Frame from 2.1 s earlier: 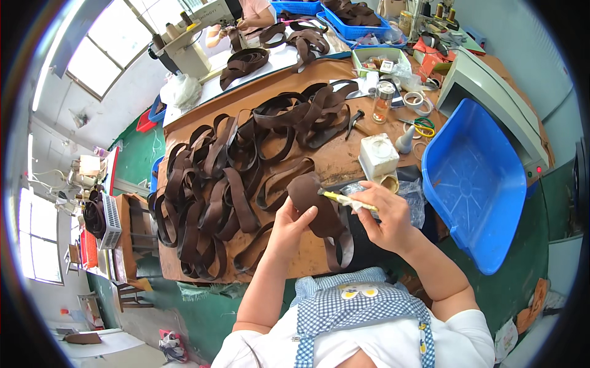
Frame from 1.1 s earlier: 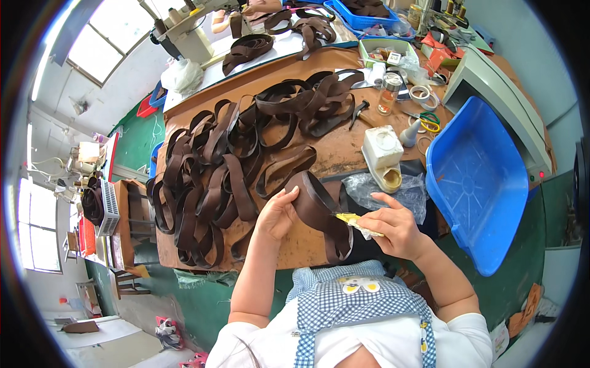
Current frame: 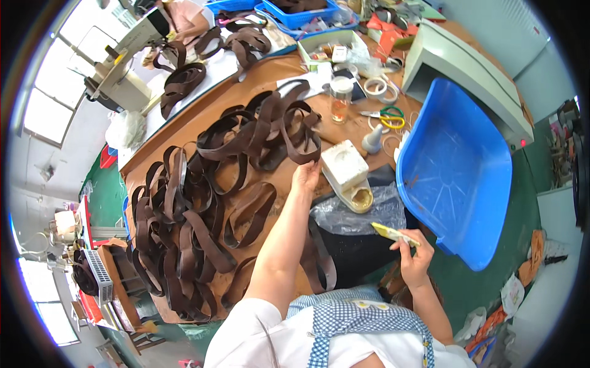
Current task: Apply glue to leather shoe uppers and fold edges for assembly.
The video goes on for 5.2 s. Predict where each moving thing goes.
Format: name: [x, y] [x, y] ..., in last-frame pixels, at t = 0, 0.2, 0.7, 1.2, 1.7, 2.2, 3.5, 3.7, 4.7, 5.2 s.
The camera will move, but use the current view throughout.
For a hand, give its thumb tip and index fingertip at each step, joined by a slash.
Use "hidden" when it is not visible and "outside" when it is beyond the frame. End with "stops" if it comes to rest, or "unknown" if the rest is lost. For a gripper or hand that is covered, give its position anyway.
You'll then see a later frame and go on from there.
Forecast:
yellow glue brush: [394, 235] [379, 221] [372, 201] [373, 205] [376, 200] [349, 232] [356, 249] [358, 244] [366, 234] [340, 239]
brown leather loop: [301, 133] [307, 152] stops
brown leather loop: [319, 258] [319, 258] [319, 258] [301, 251] [293, 255] [282, 228] [298, 236] [300, 244] [298, 232] [296, 244]
left hand: [311, 162]/[307, 153] [303, 187]/[302, 176] [296, 207]/[296, 221] [315, 288]/[316, 280] [316, 266]/[306, 264] [315, 259]/[302, 243] [303, 262]/[300, 237] [305, 268]/[300, 239] [302, 268]/[294, 245] [299, 256]/[290, 235]
right hand: [401, 238]/[399, 232] [390, 224]/[388, 218] [378, 203]/[377, 198] [380, 208]/[378, 202] [381, 201]/[380, 196] [358, 230]/[354, 226] [368, 249]/[364, 244] [367, 245]/[363, 240] [377, 235]/[373, 228] [350, 240]/[348, 233]

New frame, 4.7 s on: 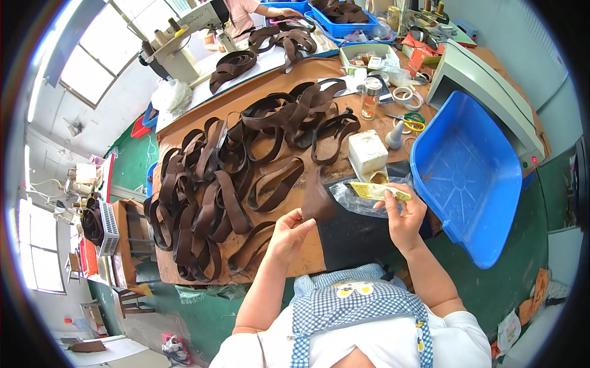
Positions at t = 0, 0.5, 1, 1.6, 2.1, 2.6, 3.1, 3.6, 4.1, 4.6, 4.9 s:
yellow glue brush: [378, 191] [355, 189] [359, 191] [349, 215] [364, 203] [343, 198] [338, 208] [348, 225] [382, 176] [387, 173] [385, 189]
brown leather loop: [316, 198] [314, 206] [311, 200] [317, 212] [300, 204] [307, 214] [311, 220] [310, 218] [302, 225] [306, 224] [310, 221]
left hand: [315, 226]/[312, 206] [316, 211]/[311, 192] [313, 211]/[308, 192] [310, 208]/[309, 193] [308, 218]/[297, 191] [305, 213]/[301, 196] [295, 204]/[295, 190] [293, 200]/[293, 188] [284, 216]/[286, 205] [285, 210]/[286, 202] [288, 205]/[286, 198]
right hand: [387, 194]/[384, 188] [364, 191]/[362, 184] [367, 194]/[364, 188] [359, 218]/[356, 212] [373, 204]/[369, 199] [353, 199]/[350, 191] [348, 210]/[346, 205] [361, 226]/[355, 222] [386, 174]/[388, 173] [391, 172]/[392, 171] [390, 193]/[390, 190]

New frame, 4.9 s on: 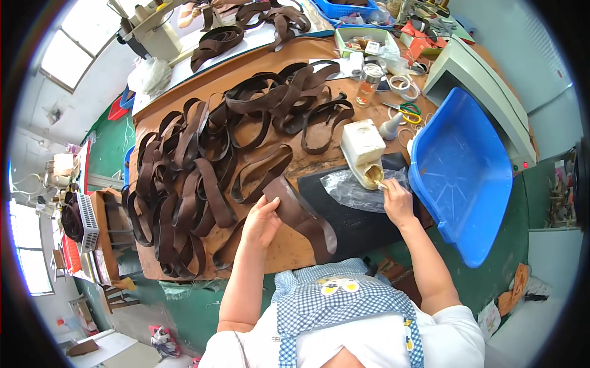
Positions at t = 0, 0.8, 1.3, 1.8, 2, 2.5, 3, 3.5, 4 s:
yellow glue brush: [380, 184] [344, 211] [386, 175] [377, 168] [377, 168] [377, 168] hidden hidden hidden
brown leather loop: [301, 216] [314, 215] [301, 218] [278, 225] [280, 225] [258, 210] [272, 206] [287, 206] [305, 215]
white plastic cone: [390, 127] [390, 127] [390, 127] [390, 127] [391, 125] [395, 119] [377, 172] stops
left hand: [277, 199]/[275, 192] [295, 197]/[295, 185] [280, 204]/[281, 192] [254, 217]/[257, 205] [254, 217]/[257, 205] [234, 208]/[237, 195] [247, 198]/[250, 186] [256, 197]/[260, 185] [277, 203]/[278, 194]
right hand: [385, 187]/[385, 184] [355, 214]/[351, 208] [387, 176]/[389, 173] [383, 149]/[384, 145] [392, 119]/[396, 115] [411, 119]/[410, 118] [389, 170]/[389, 165] [388, 191]/[395, 171] [452, 243]/[440, 241]

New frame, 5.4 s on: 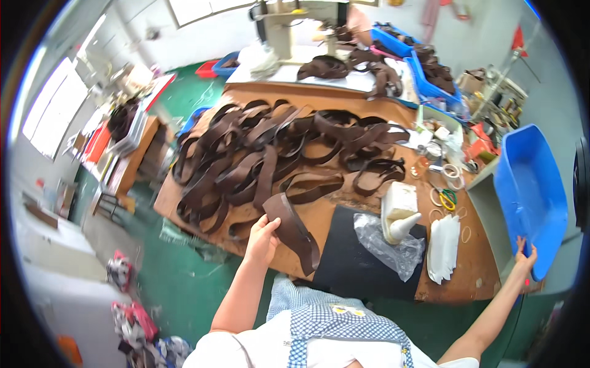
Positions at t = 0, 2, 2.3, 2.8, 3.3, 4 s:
brown leather loop: [291, 231] hidden hidden hidden hidden [319, 242]
large empty blue plastic tub: [532, 198] hidden hidden hidden hidden [526, 177]
brown leather loop: hidden [204, 239] [204, 239] [204, 239] [204, 239] [148, 213]
left hand: [278, 220]/[280, 211] [210, 298]/[213, 296] [199, 275]/[201, 273] [205, 260]/[207, 261] [210, 263]/[212, 263] [148, 223]/[141, 214]
right hand: [533, 244]/[522, 242] [110, 231]/[112, 226] [167, 215]/[163, 212] [179, 208]/[179, 203] [175, 214]/[177, 209] [169, 206]/[172, 205]

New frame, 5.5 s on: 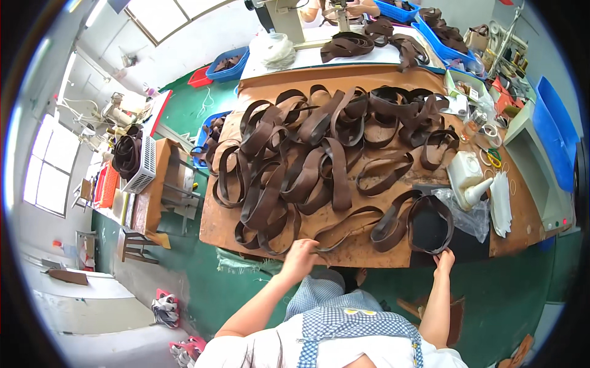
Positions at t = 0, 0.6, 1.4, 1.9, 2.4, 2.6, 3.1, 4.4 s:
brown leather loop: [319, 118] [319, 113] [387, 201] [405, 217] [410, 204] [410, 202] [410, 202] [409, 263]
left hand: [316, 255]/[317, 242] [321, 134]/[309, 116] [349, 209]/[346, 199] [382, 237]/[394, 229] [385, 222]/[385, 217] [383, 220]/[379, 217] [386, 212]/[381, 204] [393, 261]/[396, 253]
right hand: [444, 250]/[441, 245] [421, 264]/[425, 252] [388, 187]/[379, 185] [400, 201]/[393, 199] [403, 205]/[397, 201] [404, 204]/[397, 200] [407, 197]/[399, 194] [401, 254]/[397, 255]

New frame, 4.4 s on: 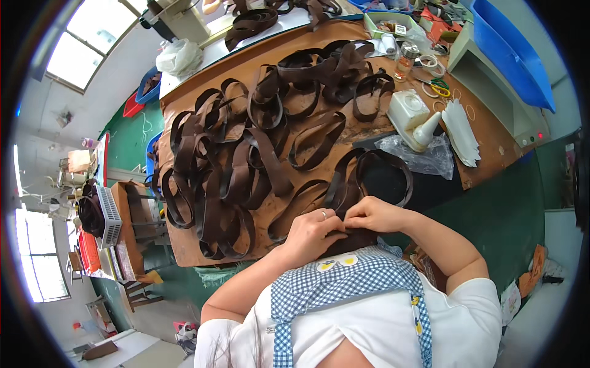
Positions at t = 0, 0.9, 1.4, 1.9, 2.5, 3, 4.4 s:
brown leather loop: [348, 241] [342, 238] [348, 239] [340, 240] [345, 239] [338, 225] [327, 209]
brown leather loop: [272, 162] [272, 162] [272, 162] [272, 162] [272, 162] [272, 162] [307, 170]
left hand: [340, 236]/[339, 228] [324, 236]/[320, 228] [326, 241]/[324, 233] [326, 241]/[327, 235] [334, 241]/[331, 233] [330, 234]/[325, 224] [279, 205]/[273, 193]
right hand: [349, 225]/[347, 226] [328, 227]/[327, 230] [342, 231]/[338, 230] [339, 233]/[338, 232] [342, 233]/[339, 232] [342, 233]/[340, 229] [313, 163]/[303, 158]

